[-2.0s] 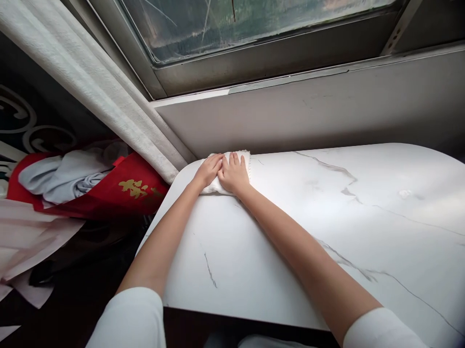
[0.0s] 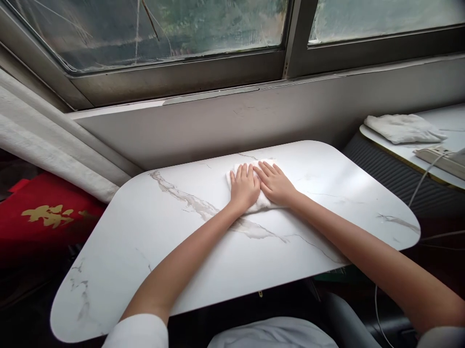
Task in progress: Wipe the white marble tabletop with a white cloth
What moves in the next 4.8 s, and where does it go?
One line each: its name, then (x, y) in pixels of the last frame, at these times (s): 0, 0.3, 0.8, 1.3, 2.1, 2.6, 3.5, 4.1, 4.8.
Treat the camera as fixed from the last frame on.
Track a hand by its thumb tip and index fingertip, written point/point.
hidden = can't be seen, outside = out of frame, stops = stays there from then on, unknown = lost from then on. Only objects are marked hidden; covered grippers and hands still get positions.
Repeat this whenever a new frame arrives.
white folded cloth: (256, 185) (281, 233) (303, 205) (276, 158) (363, 204) (330, 218) (277, 158) (291, 233) (256, 179)
left hand: (255, 176)/(252, 166) (285, 222)/(277, 199) (297, 194)/(291, 178) (275, 149)/(271, 142) (366, 194)/(352, 176) (331, 206)/(322, 187) (276, 151)/(273, 144) (292, 225)/(289, 202) (253, 169)/(253, 160)
right hand: (259, 180)/(254, 167) (285, 228)/(274, 203) (299, 199)/(291, 179) (279, 152)/(274, 144) (369, 200)/(356, 179) (333, 212)/(324, 188) (280, 153)/(275, 144) (294, 233)/(290, 202) (258, 173)/(254, 161)

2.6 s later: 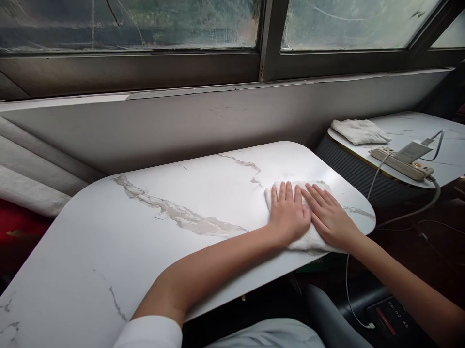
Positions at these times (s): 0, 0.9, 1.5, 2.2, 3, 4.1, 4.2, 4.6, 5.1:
white folded cloth: (304, 215) (257, 159) (270, 233) (236, 180) (231, 183) (199, 180) (198, 174) (197, 175) (192, 262)
left hand: (305, 203)/(297, 186) (254, 152)/(252, 145) (271, 225)/(267, 202) (233, 170)/(232, 161) (225, 176)/(224, 165) (195, 173)/(195, 163) (192, 167)/(193, 158) (191, 170)/(191, 160) (186, 252)/(189, 224)
right hand: (307, 209)/(299, 187) (259, 154)/(254, 145) (273, 232)/(268, 202) (237, 175)/(234, 162) (230, 179)/(226, 166) (198, 176)/(196, 163) (196, 170)/(193, 158) (196, 172)/(192, 160) (191, 263)/(181, 232)

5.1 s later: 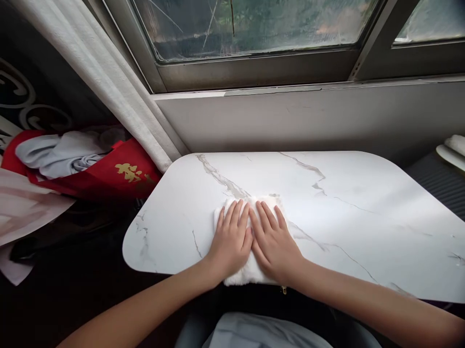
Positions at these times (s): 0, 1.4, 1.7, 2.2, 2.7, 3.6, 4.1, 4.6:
white folded cloth: (251, 237) (213, 172) (196, 207) (163, 238) (187, 177) (169, 214) (184, 220) (221, 163)
left hand: (247, 227)/(252, 205) (210, 166)/(214, 157) (194, 198)/(200, 184) (161, 226)/(172, 206) (185, 169)/(192, 162) (166, 206)/(175, 189) (180, 210)/(187, 193) (218, 157)/(220, 151)
right hand: (251, 237)/(246, 209) (209, 168)/(214, 157) (193, 206)/(198, 185) (149, 243)/(162, 212) (179, 175)/(188, 161) (160, 216)/(171, 192) (177, 217)/(184, 194) (219, 158)/(222, 149)

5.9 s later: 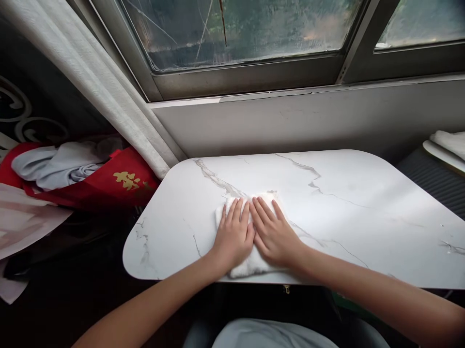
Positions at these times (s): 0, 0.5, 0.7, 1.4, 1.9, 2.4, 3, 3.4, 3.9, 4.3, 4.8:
white folded cloth: (251, 232) (265, 167) (267, 164) (310, 248) (306, 191) (303, 166) (359, 236) (367, 230) (338, 167) (349, 174) (436, 244)
left hand: (249, 222)/(249, 203) (263, 161)/(263, 153) (266, 158)/(266, 152) (308, 236)/(304, 213) (306, 183)/(303, 172) (305, 160)/(302, 152) (365, 224)/(351, 202) (370, 218)/(356, 198) (342, 159)/(337, 153) (354, 165)/(345, 156) (455, 235)/(424, 208)
right hand: (253, 231)/(248, 205) (267, 165)/(265, 154) (269, 161)/(268, 152) (312, 247)/(312, 217) (309, 187)/(302, 172) (310, 163)/(304, 153) (364, 235)/(363, 208) (370, 224)/(358, 200) (346, 161)/(336, 154) (358, 168)/(346, 159) (454, 245)/(436, 215)

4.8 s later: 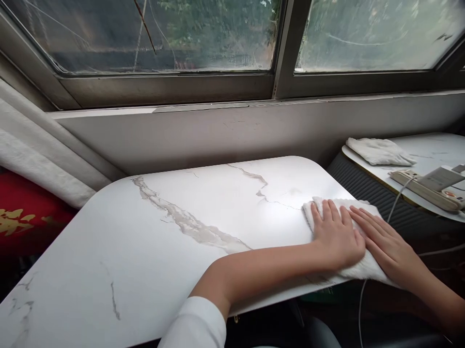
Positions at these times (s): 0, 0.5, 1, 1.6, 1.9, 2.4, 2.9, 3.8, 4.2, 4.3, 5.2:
white folded cloth: (350, 237) (337, 215) (303, 173) (314, 194) (330, 245) (301, 215) (268, 174) (280, 270) (257, 223) (249, 205) (238, 216)
left hand: (360, 228)/(342, 206) (340, 204)/(329, 189) (304, 165)/(298, 158) (318, 187)/(308, 175) (338, 236)/(326, 212) (302, 203)/(300, 191) (268, 164)/(267, 158) (279, 258)/(280, 230) (255, 212)/(254, 197) (248, 195)/(248, 184) (236, 206)/(236, 191)
right hand: (361, 236)/(347, 212) (342, 203)/(328, 189) (307, 165)/(298, 159) (319, 189)/(310, 177) (336, 242)/(329, 216) (306, 207)/(300, 192) (273, 167)/(268, 159) (280, 266)/(276, 235) (258, 217)/(253, 199) (252, 198)/(248, 185) (241, 210)/(236, 192)

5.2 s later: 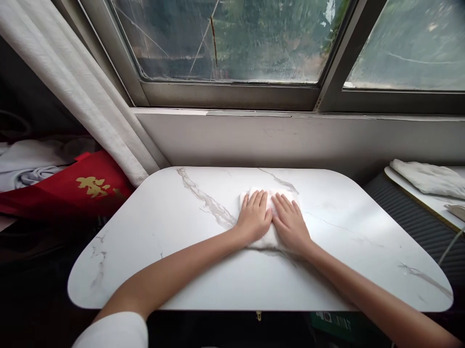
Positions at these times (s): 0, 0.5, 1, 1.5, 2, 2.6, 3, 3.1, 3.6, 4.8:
white folded cloth: (269, 218) (249, 267) (243, 182) (236, 186) (214, 265) (207, 189) (205, 176) (199, 175) (164, 203) (180, 184)
left hand: (269, 208)/(268, 194) (248, 251)/(249, 225) (240, 170)/(242, 167) (234, 176)/(236, 171) (211, 248)/(217, 225) (205, 179)/(208, 172) (202, 165)/(205, 163) (196, 165)/(200, 162) (162, 192)/(169, 185) (175, 175)/(183, 169)
right hand: (274, 213)/(269, 195) (250, 268)/(248, 231) (244, 178)/(243, 168) (242, 183)/(238, 173) (213, 267)/(212, 234) (206, 185)/(206, 173) (201, 170)/(205, 161) (196, 170)/(199, 161) (160, 200)/(167, 183) (176, 178)/(180, 167)

